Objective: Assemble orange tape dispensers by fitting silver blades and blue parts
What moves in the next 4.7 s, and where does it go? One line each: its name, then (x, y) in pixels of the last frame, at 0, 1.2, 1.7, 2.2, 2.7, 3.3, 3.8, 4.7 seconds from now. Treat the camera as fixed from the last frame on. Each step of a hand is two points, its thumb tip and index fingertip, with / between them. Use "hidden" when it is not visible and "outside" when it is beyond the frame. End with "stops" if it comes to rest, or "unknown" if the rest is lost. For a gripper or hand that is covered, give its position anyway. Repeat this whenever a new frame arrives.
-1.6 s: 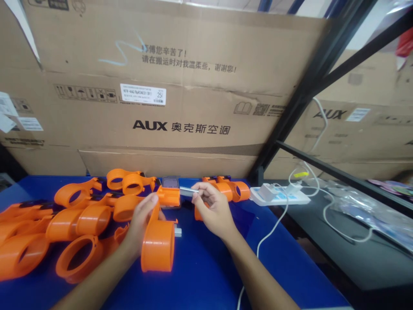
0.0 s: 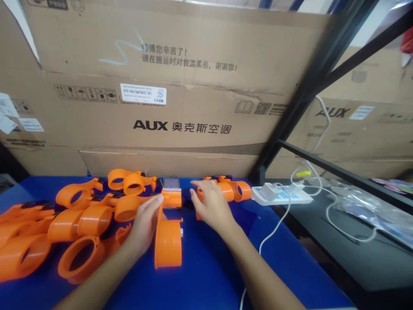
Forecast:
orange tape dispenser: (168, 233) (168, 235) (156, 238) (142, 241) (153, 243) (169, 242) (163, 241) (154, 239)
silver blade: (171, 191) (171, 190) hidden hidden hidden hidden hidden (163, 191)
black plastic blade cover: hidden hidden hidden (228, 212) (222, 214) (173, 196) (170, 196) (164, 196)
small blue plastic side cap: (188, 193) (189, 192) (190, 197) (191, 203) (191, 203) hidden hidden hidden
right hand: (192, 189)/(190, 182) (192, 191)/(188, 187) (185, 211)/(183, 213) (220, 209)/(222, 213) (216, 212)/(220, 211) (181, 199)/(175, 192) (187, 194)/(184, 185) (195, 196)/(191, 190)

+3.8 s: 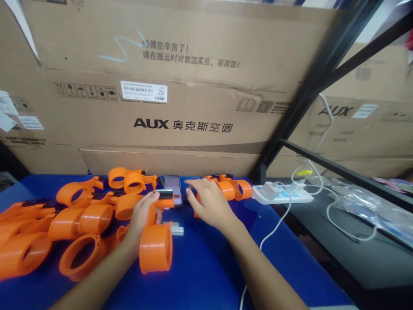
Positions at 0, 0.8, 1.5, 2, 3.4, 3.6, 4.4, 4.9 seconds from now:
orange tape dispenser: (165, 239) (155, 237) (159, 238) hidden (165, 250) (166, 251) (165, 247) (168, 248)
black plastic blade cover: (170, 195) (165, 195) (165, 195) hidden (164, 200) stops
small blue plastic side cap: hidden hidden (182, 190) (186, 197) (176, 202) stops
right hand: (188, 193)/(184, 184) (195, 194)/(192, 189) (183, 190)/(182, 192) (187, 197)/(186, 198) (180, 207)/(181, 209) (180, 208)/(180, 209) (179, 209)/(175, 211) (179, 208)/(175, 210)

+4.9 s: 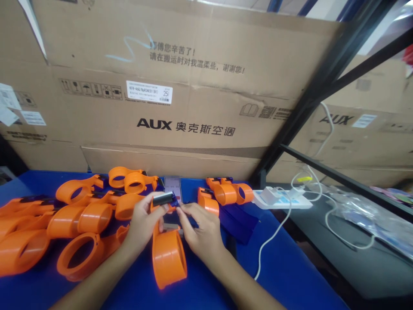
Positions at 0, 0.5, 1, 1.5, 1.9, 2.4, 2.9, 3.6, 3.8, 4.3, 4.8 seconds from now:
orange tape dispenser: (168, 250) (166, 253) (178, 258) (174, 258) (169, 254) (171, 252) (169, 245) (169, 244) (175, 245) (179, 237) (182, 229)
small blue plastic side cap: (175, 202) (179, 205) (182, 211) (177, 209) (173, 207) (173, 205) (165, 198) (167, 198) (169, 200) (166, 200) (167, 203)
translucent blue plastic plate: hidden hidden (241, 223) (241, 223) (241, 223) (241, 223) (238, 215) (234, 205) (213, 203) (190, 212) (187, 211)
left hand: (169, 204)/(167, 197) (173, 207)/(170, 192) (181, 219)/(184, 195) (180, 214)/(182, 198) (178, 209)/(179, 198) (174, 206)/(175, 196) (167, 195)/(173, 198) (167, 197)/(171, 197) (169, 199)/(171, 196) (166, 200)/(165, 189) (168, 205)/(164, 190)
right hand: (180, 210)/(177, 211) (185, 206)/(181, 202) (186, 203)/(185, 193) (181, 203)/(186, 198) (179, 202)/(186, 201) (185, 201)/(182, 197) (226, 218)/(230, 213) (233, 196)/(231, 198) (219, 201)/(210, 190) (191, 216)/(183, 195) (184, 213)/(181, 194)

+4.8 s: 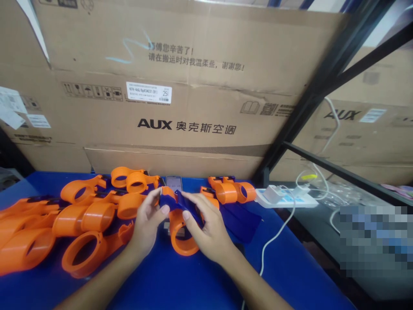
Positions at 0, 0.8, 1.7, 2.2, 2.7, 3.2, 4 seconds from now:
orange tape dispenser: (181, 226) (172, 204) (187, 216) (167, 202) (75, 176) (91, 183) (90, 181)
orange tape dispenser: (131, 206) (131, 206) (131, 206) (131, 206) (131, 206) (131, 206) (138, 189)
black plastic blade cover: hidden hidden (176, 184) (195, 177) hidden hidden hidden
translucent blue plastic plate: (187, 209) (186, 213) (189, 195) (183, 193) hidden hidden hidden
left hand: (168, 204)/(165, 189) (174, 211)/(165, 191) (187, 236)/(171, 184) (170, 217)/(162, 183) (81, 165)/(69, 162) (94, 172)/(84, 166) (141, 192)/(143, 177)
right hand: (184, 211)/(181, 193) (179, 224)/(180, 200) (200, 203)/(194, 190) (205, 198)/(190, 191) (216, 199)/(199, 195) (213, 199)/(195, 199) (205, 201)/(195, 194)

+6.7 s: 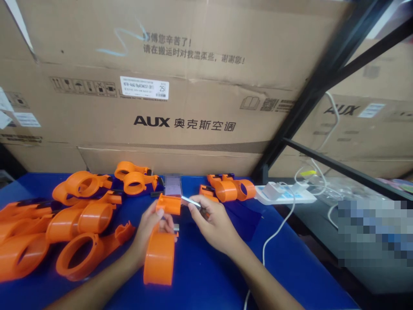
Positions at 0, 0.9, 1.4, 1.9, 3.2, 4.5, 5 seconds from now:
orange tape dispenser: (161, 247) (163, 246) (170, 253) (167, 248) (169, 248) (163, 249) (162, 250)
silver blade: (190, 201) (182, 195) (174, 199) (172, 195) (170, 194) (163, 197) (162, 196)
black plastic blade cover: hidden hidden hidden (240, 255) (169, 199) (165, 202) (164, 201)
small blue plastic side cap: (191, 206) (191, 206) (191, 206) (191, 206) hidden (186, 198) (192, 201)
left hand: (166, 206)/(169, 207) (164, 204)/(165, 217) (170, 210)/(174, 207) (168, 207)/(170, 218) (170, 205)/(172, 210) (164, 198)/(166, 219) (164, 198)/(166, 216)
right hand: (190, 203)/(186, 206) (197, 198)/(192, 192) (188, 208)/(179, 202) (221, 202)/(220, 211) (178, 206)/(168, 197) (184, 200)/(183, 196) (185, 199)/(183, 193)

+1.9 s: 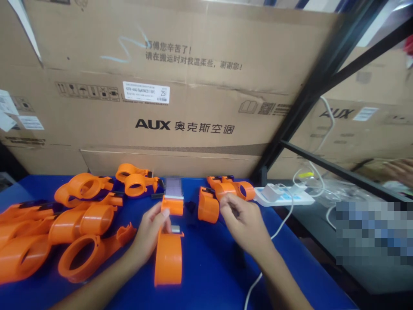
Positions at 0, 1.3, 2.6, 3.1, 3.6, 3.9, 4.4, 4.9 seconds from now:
orange tape dispenser: (168, 249) (170, 249) (164, 250) (164, 251) (163, 255) (161, 251) (161, 254) (163, 252)
silver blade: (173, 197) (172, 196) (165, 199) (163, 198) (163, 199) (160, 197) stops
black plastic blade cover: (240, 257) (171, 200) (167, 203) (165, 203) (165, 204) (163, 202) (161, 201) (160, 199)
small blue plastic side cap: (191, 207) hidden (187, 200) (193, 203) (183, 210) (182, 206) (183, 203) (178, 204)
left hand: (169, 209)/(171, 220) (171, 207)/(173, 212) (165, 200)/(167, 221) (165, 200)/(167, 218) (161, 200)/(169, 220) (160, 197)/(167, 213) (156, 198)/(172, 215) (152, 196)/(172, 211)
right hand: (221, 205)/(220, 213) (179, 207)/(169, 199) (185, 201)/(183, 198) (186, 201)/(184, 195) (179, 210)/(179, 206) (177, 210)/(180, 204) (188, 198)/(179, 203) (179, 204)/(172, 198)

